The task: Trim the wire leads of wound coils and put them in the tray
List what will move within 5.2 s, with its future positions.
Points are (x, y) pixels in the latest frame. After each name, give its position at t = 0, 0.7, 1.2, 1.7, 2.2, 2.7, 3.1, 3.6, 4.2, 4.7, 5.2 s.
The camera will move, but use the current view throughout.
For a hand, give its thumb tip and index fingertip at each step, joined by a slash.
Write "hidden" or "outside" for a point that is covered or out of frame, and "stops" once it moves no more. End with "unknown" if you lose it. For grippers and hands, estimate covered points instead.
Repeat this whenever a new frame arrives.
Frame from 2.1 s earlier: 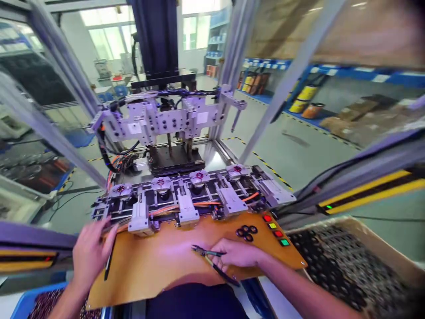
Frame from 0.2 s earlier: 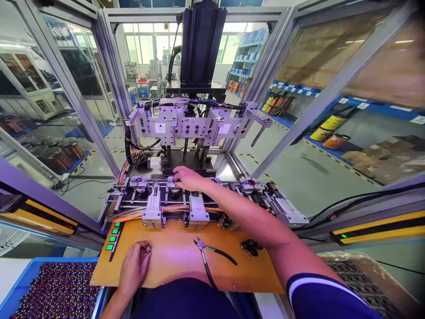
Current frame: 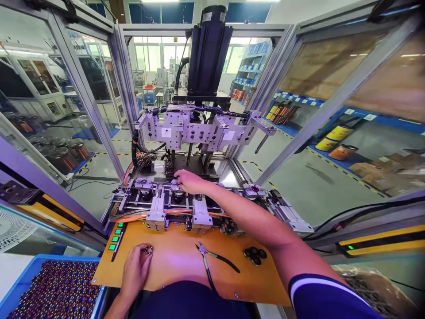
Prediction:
red wound coil: (149, 251) (156, 242) stops
red wound coil: (178, 197) (168, 249) stops
red wound coil: (218, 184) (218, 184) (218, 180) (220, 181) (192, 209) (134, 265) (147, 264) (166, 254) hidden hidden (152, 256)
red wound coil: (254, 188) (254, 188) (259, 185) (260, 182) (257, 184) (258, 186) (204, 254) hidden hidden hidden (158, 262)
black stator core: (248, 253) (248, 253) (248, 253) (248, 253) (248, 253) (248, 253) (248, 253) (248, 253) (221, 255) (182, 263) (149, 181)
left hand: (150, 253)/(149, 247) (196, 206)/(197, 198) (219, 186)/(219, 181) (222, 187)/(221, 181) (197, 218)/(198, 210) (140, 271)/(139, 266) (151, 270)/(149, 263) (179, 257)/(171, 237) (183, 266)/(182, 247) (180, 270)/(182, 252) (143, 256)/(138, 245)

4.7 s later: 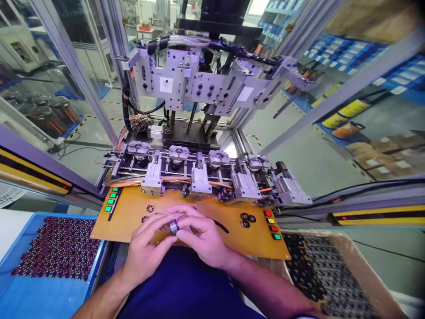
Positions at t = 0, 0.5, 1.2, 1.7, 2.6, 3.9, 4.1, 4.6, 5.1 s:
black stator core: (174, 227) (140, 145) (139, 146) (139, 144) (140, 140) stops
black stator core: (245, 223) (245, 223) (245, 223) (245, 223) (241, 217) (179, 146) (179, 147) (181, 144) (181, 144)
black stator core: (244, 216) (244, 216) (244, 216) (244, 216) (244, 216) (244, 216) (244, 216) (244, 216) (232, 212)
left hand: (172, 234)/(175, 219) (135, 219)/(130, 209) (136, 218)/(131, 209) (136, 217)/(131, 209) (167, 214)/(163, 199) (135, 216)/(127, 206) (135, 216)/(127, 206) (132, 215)/(122, 205) (174, 216)/(172, 203)
right hand: (177, 234)/(173, 235) (140, 148)/(139, 152) (138, 147)/(139, 151) unknown

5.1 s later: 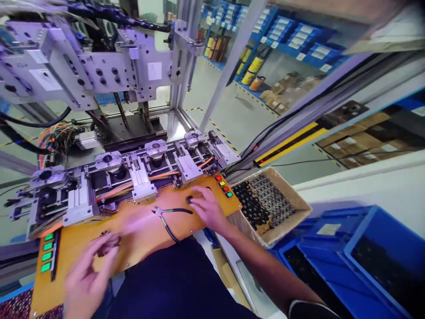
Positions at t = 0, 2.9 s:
black stator core: (189, 200) (157, 141)
right hand: (192, 203)/(188, 203) (204, 189)/(205, 191)

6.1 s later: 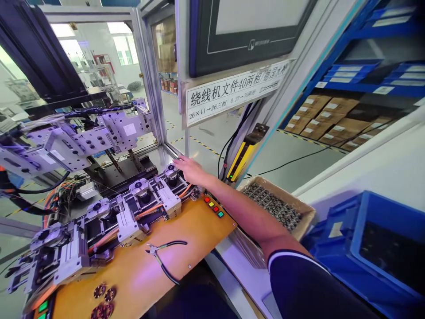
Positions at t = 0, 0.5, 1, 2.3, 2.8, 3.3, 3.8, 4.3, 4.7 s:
red wound coil: (98, 312) (98, 312) (98, 312) outside outside outside outside outside outside
right hand: (176, 172)/(172, 166) (172, 179)/(169, 174) (224, 206)/(222, 199) (220, 212)/(223, 213) unknown

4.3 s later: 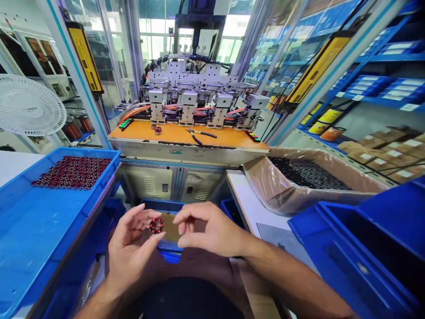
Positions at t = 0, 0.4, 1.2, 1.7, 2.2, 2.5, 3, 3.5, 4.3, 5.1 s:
red wound coil: (156, 226) (161, 226) (171, 225) (175, 229) (183, 237) (176, 233) (177, 236) (176, 236) (177, 234) (178, 227)
left hand: (161, 232)/(145, 206) (163, 232)/(150, 205) (173, 231)/(173, 218) (174, 234)/(176, 224) (181, 243)/(184, 227) (177, 239)/(178, 225) (175, 244)/(177, 230) (174, 249)/(176, 228) (176, 245)/(180, 230) (181, 243)/(179, 219)
right hand: (171, 253)/(173, 236) (173, 220)/(178, 227) (173, 222)/(180, 225) (179, 222)/(186, 228) (176, 227)/(180, 226) (178, 220)/(185, 224) (182, 227)/(183, 234) (183, 229)/(184, 236) (185, 234)/(182, 228) (186, 226)/(185, 228)

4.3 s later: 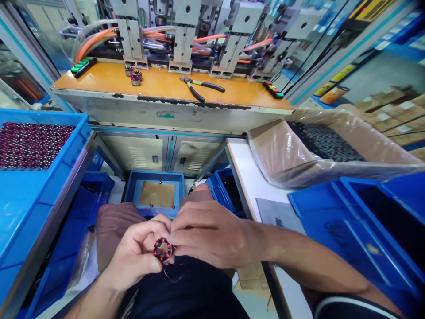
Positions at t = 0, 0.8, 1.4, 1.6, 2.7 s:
red wound coil: (163, 249) (165, 234) (164, 232) (170, 251) (165, 248)
left hand: (162, 269)/(168, 239) (170, 257)/(166, 221) (162, 264)/(160, 240) (150, 305)/(148, 258) (142, 274)/(149, 243)
right hand: (175, 255)/(170, 244) (177, 238)/(176, 241) (180, 230)/(177, 237) (184, 241)/(179, 249) (181, 245)/(175, 250)

